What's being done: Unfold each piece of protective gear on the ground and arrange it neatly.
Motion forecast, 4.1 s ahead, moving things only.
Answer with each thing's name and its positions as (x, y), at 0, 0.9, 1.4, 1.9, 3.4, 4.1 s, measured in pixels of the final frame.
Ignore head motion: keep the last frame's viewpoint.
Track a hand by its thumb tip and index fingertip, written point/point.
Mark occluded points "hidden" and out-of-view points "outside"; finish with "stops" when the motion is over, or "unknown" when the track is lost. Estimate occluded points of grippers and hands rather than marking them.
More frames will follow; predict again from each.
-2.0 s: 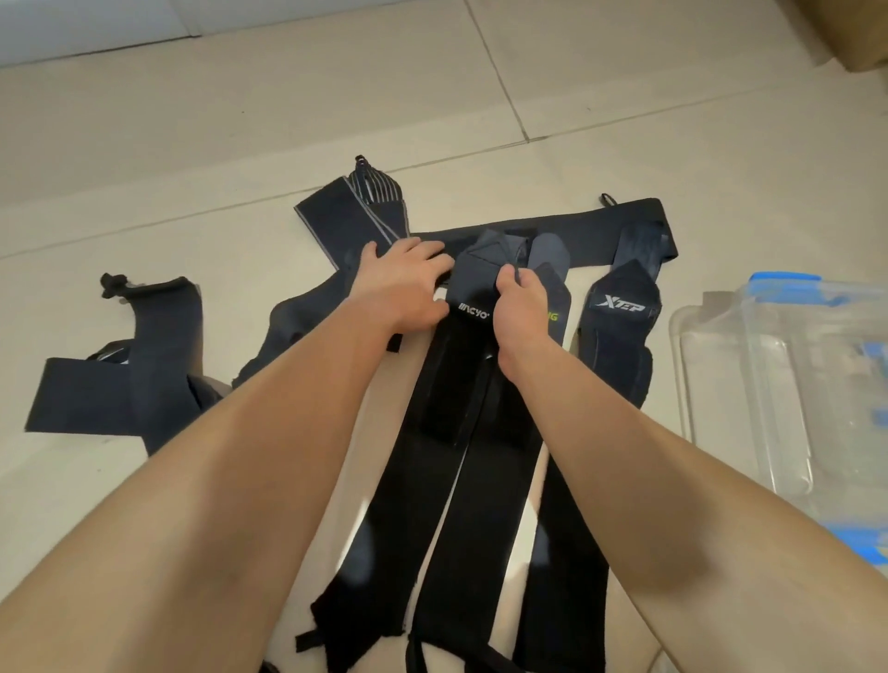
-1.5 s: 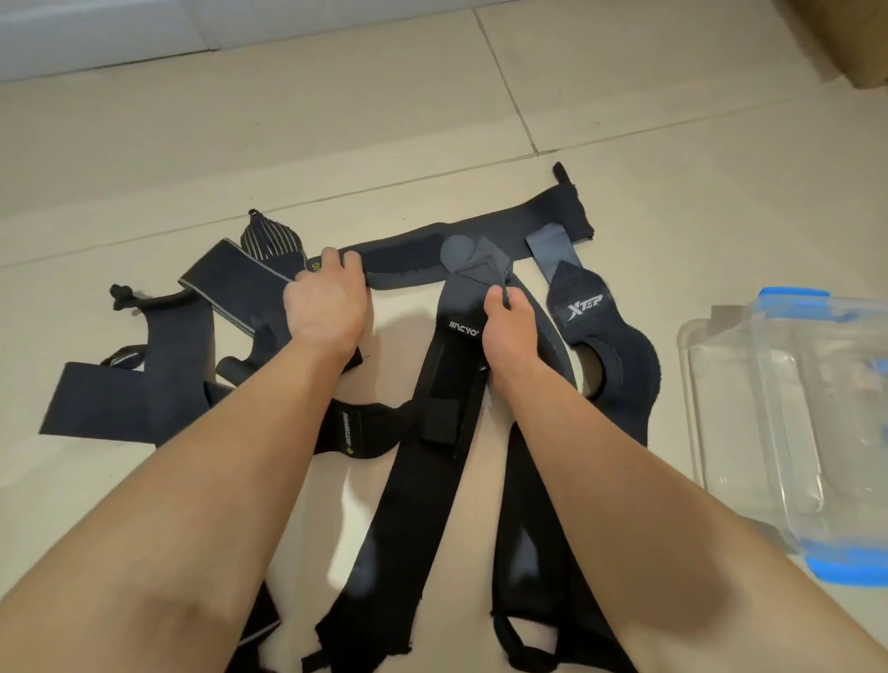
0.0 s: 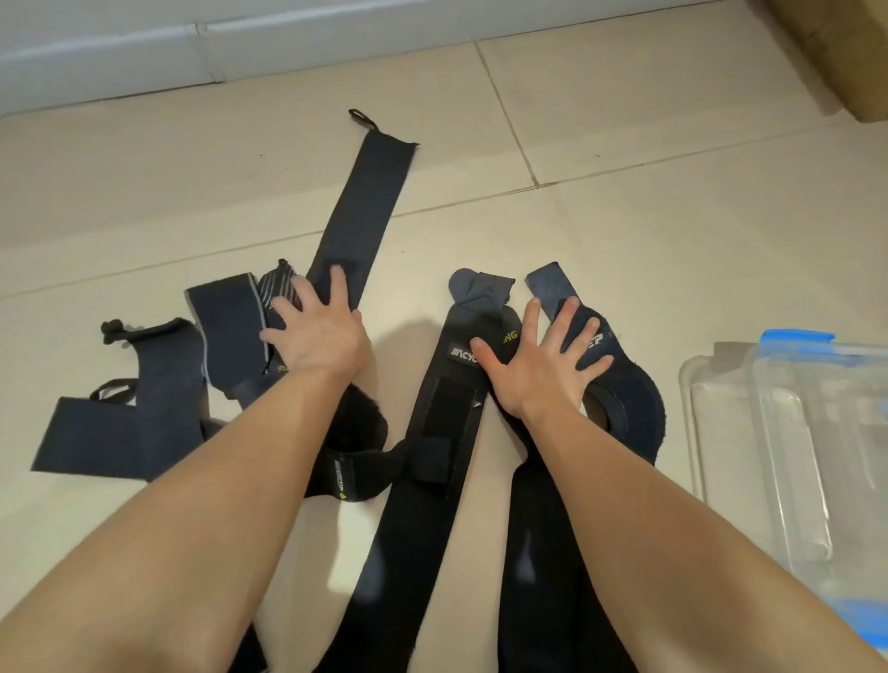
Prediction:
black wrist wrap with white JINCYO label: (423, 465) (418, 444) (418, 507) (380, 512) stops
black XUEYING wrist wrap: (534, 465) (526, 453) (530, 468) (540, 432) stops
black XUEYING wrist wrap: (354, 229) (346, 260) stops
black XUEYING wrist wrap: (333, 409) (302, 401) (302, 401) (290, 446) (221, 478) (219, 427)
black wrap with gray stripes: (97, 440) (97, 440) (97, 440) (97, 440) (123, 568) (135, 541)
left hand: (353, 312)/(330, 267) (491, 396)/(472, 343) (419, 429)/(416, 377) (254, 549)/(256, 540) (171, 638)/outside outside/(150, 648)
right hand: (479, 338)/(539, 301) (553, 368)/(545, 324) (468, 395)/(492, 348) (314, 497)/(364, 443) (221, 578)/(200, 567) (139, 430)/(123, 442)

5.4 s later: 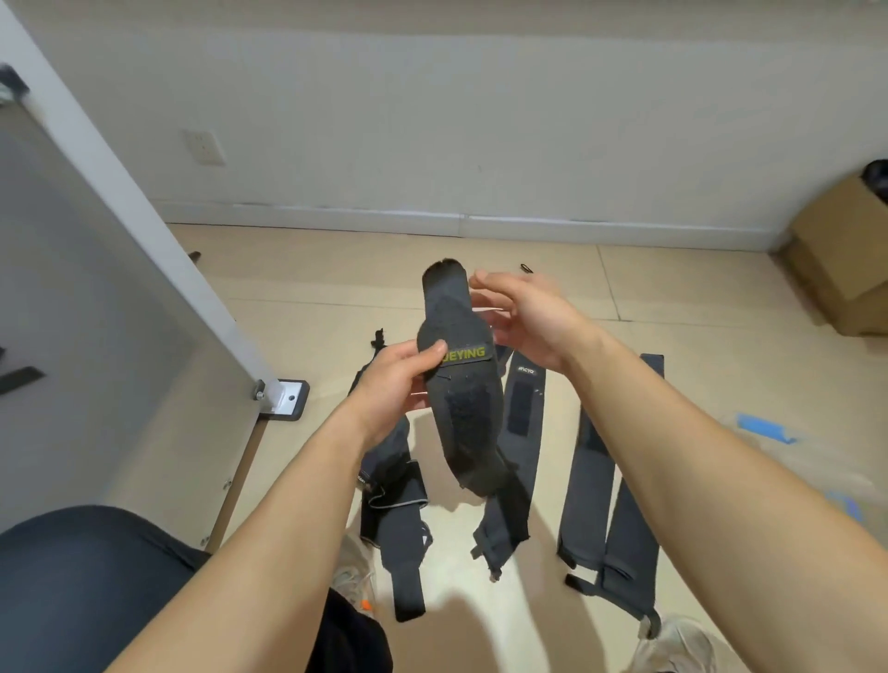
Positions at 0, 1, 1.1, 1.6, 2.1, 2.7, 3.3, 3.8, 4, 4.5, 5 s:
black XUEYING wrist wrap: hidden (505, 329) (506, 331) (499, 330) (495, 328) (469, 328) (538, 326) (584, 359) (581, 343) (539, 326) (539, 300)
black XUEYING wrist wrap: (465, 389) (451, 431) (450, 432) (445, 433) (444, 427) (432, 374) (478, 328) (526, 376) (533, 365) (493, 329) (506, 312)
left hand: (445, 347)/(459, 358) (423, 367)/(424, 366) (418, 367)/(419, 367) (410, 372)/(415, 372) (407, 371)/(413, 374) (416, 291)/(422, 314) (484, 261)/(501, 267) (553, 304)/(578, 300) (563, 294)/(579, 295) (519, 256)/(534, 267) (516, 233)/(536, 239)
right hand: (472, 279)/(463, 287) (478, 386)/(481, 374) (473, 386)/(481, 376) (473, 390)/(468, 388) (457, 366)/(462, 367) (483, 296)/(488, 286) (542, 270)/(556, 245) (574, 312)/(581, 286) (579, 293)/(584, 282) (598, 287)/(592, 291) (569, 248)/(591, 187)

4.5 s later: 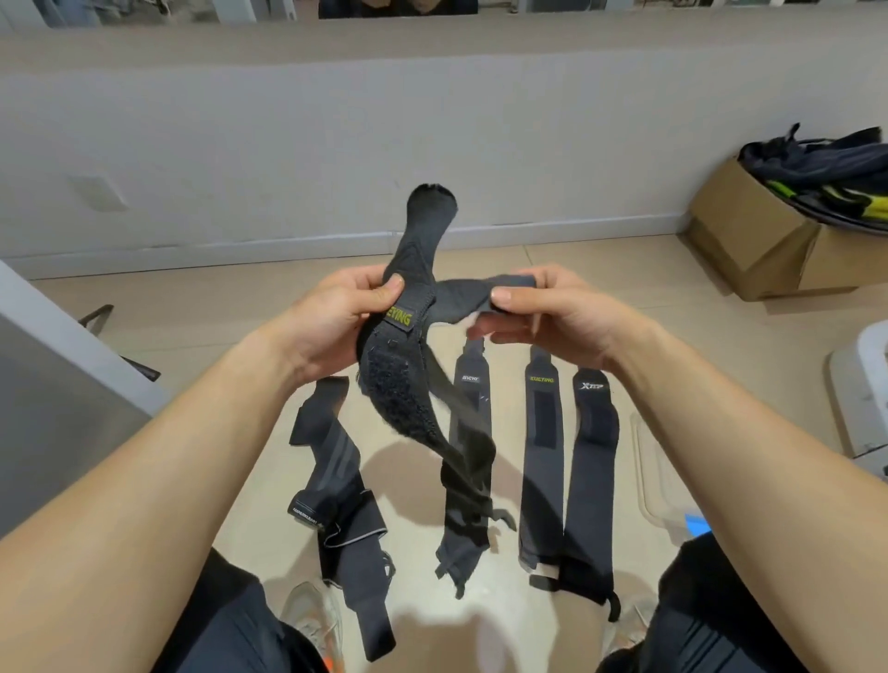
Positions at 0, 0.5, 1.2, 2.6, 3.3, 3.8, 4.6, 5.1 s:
black XUEYING wrist wrap: (451, 347) (452, 320) (490, 337) (460, 365) (464, 380) (414, 376) (440, 380) (427, 416)
black XUEYING wrist wrap: (400, 361) (413, 340) (404, 339) (455, 365) (460, 380) (414, 376) (440, 380) (427, 416)
left hand: (409, 287)/(425, 297) (405, 265)/(428, 267) (381, 254)/(389, 260) (424, 269)/(462, 267) (469, 299)/(476, 295) (373, 258)/(388, 260) (443, 459)/(429, 467) (416, 505)/(409, 497)
right hand: (480, 313)/(479, 314) (452, 276)/(467, 214) (520, 233)/(506, 223) (463, 258)/(469, 246) (478, 234)/(488, 223) (416, 316)/(408, 309) (455, 288)/(450, 283) (445, 349)/(440, 343)

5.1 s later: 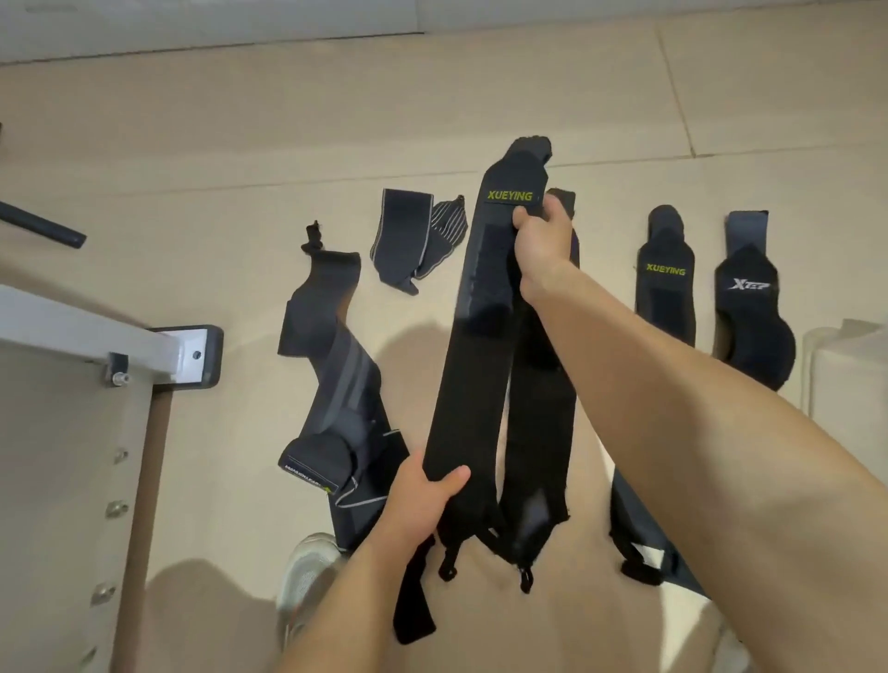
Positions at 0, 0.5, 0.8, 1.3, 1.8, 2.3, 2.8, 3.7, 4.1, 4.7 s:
black XUEYING wrist wrap: (483, 326) (478, 346) stops
black XUEYING wrist wrap: (483, 326) (478, 346) stops
white-edged wrap with striped end: (368, 483) (368, 483) (368, 483) (368, 483) (338, 479) (339, 475) (342, 436) (481, 436) (548, 542) (440, 495)
black wrap with gray stripes: (344, 395) (344, 395) (344, 395) (346, 384) (315, 382) (311, 383) (298, 389) (251, 430) stops
left hand: (466, 465)/(453, 444) (454, 463)/(437, 438) (432, 479)/(426, 450) (317, 474)/(239, 446) (266, 451)/(256, 458) (259, 456)/(261, 455) (264, 463)/(251, 462) (384, 413)/(361, 381) (374, 453)/(438, 389) (441, 352)/(437, 294)
right hand: (521, 216)/(514, 203) (497, 268)/(499, 245) (456, 449)/(448, 423) (422, 480)/(407, 444) (373, 507)/(368, 431) (362, 508)/(362, 438) (394, 406)/(381, 412) (519, 322)/(507, 332) (529, 529)/(481, 393) (423, 312)/(421, 351)

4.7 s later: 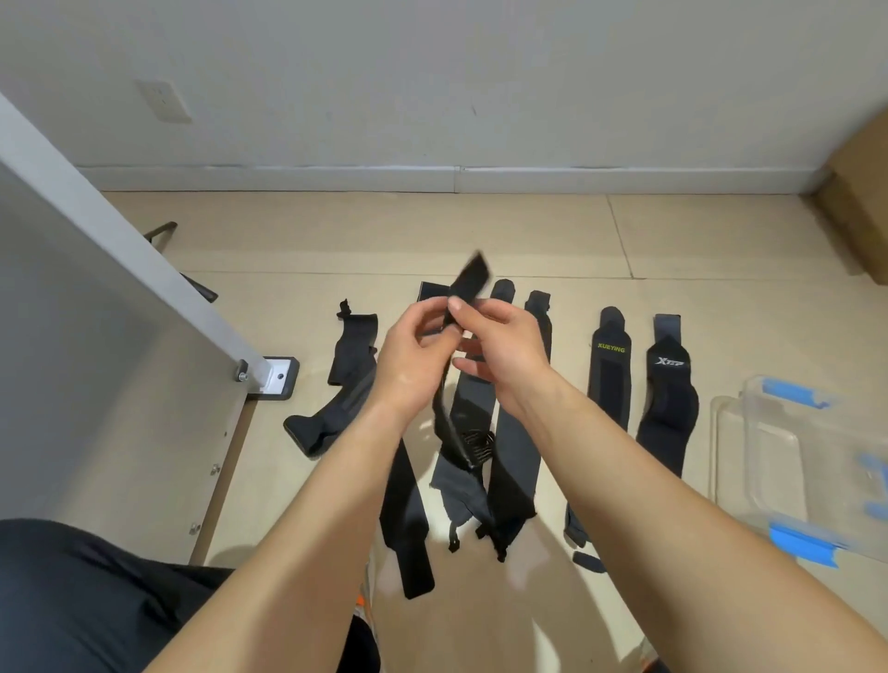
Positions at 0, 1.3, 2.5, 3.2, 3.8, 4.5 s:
white-edged wrap with striped end: (433, 293) (425, 303) (635, 345) (678, 354) (594, 365) (589, 340)
white-edged wrap with striped end: (451, 361) (409, 363) (492, 385) (584, 280) (550, 325) (588, 339)
left hand: (455, 324)/(455, 304) (384, 314)/(387, 318) (509, 300)/(492, 316) (571, 233)/(582, 231) (580, 241)/(600, 243) (549, 255)/(587, 263)
right hand: (450, 301)/(448, 315) (438, 299)/(438, 303) (714, 249)/(696, 259) (644, 252)/(664, 251) (593, 298)/(620, 224) (614, 247)/(618, 230)

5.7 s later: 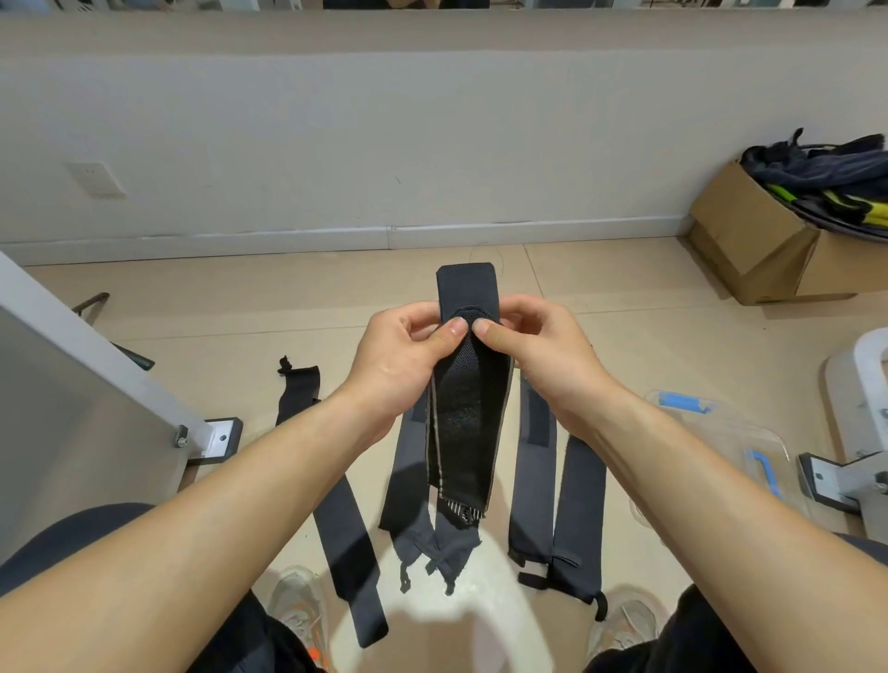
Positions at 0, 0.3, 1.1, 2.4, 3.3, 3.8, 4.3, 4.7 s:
white-edged wrap with striped end: (469, 395) (464, 387) (394, 398) (383, 401) stops
white-edged wrap with striped end: (465, 395) (461, 388) (394, 398) (383, 401) stops
black wrap with gray stripes: (290, 462) (290, 462) (290, 462) (290, 462) (290, 462) (290, 460) (302, 460) (308, 457)
long plain black wrist wrap: (341, 525) (341, 525) (341, 525) (341, 525) (273, 481) (240, 446) (291, 436) (297, 409)
left hand: (458, 323)/(473, 314) (458, 305)/(446, 302) (383, 474)/(383, 478) (317, 506)/(303, 501) (310, 522)/(316, 524) (268, 499)/(270, 503) (263, 422)/(266, 422) (310, 391)/(291, 402)
right hand: (472, 324)/(475, 311) (472, 305)/(469, 306) (417, 314)/(417, 303) (378, 435)/(369, 429) (337, 528)/(317, 486) (302, 445)/(305, 461) (349, 416)/(345, 423) (323, 431)/(325, 446)

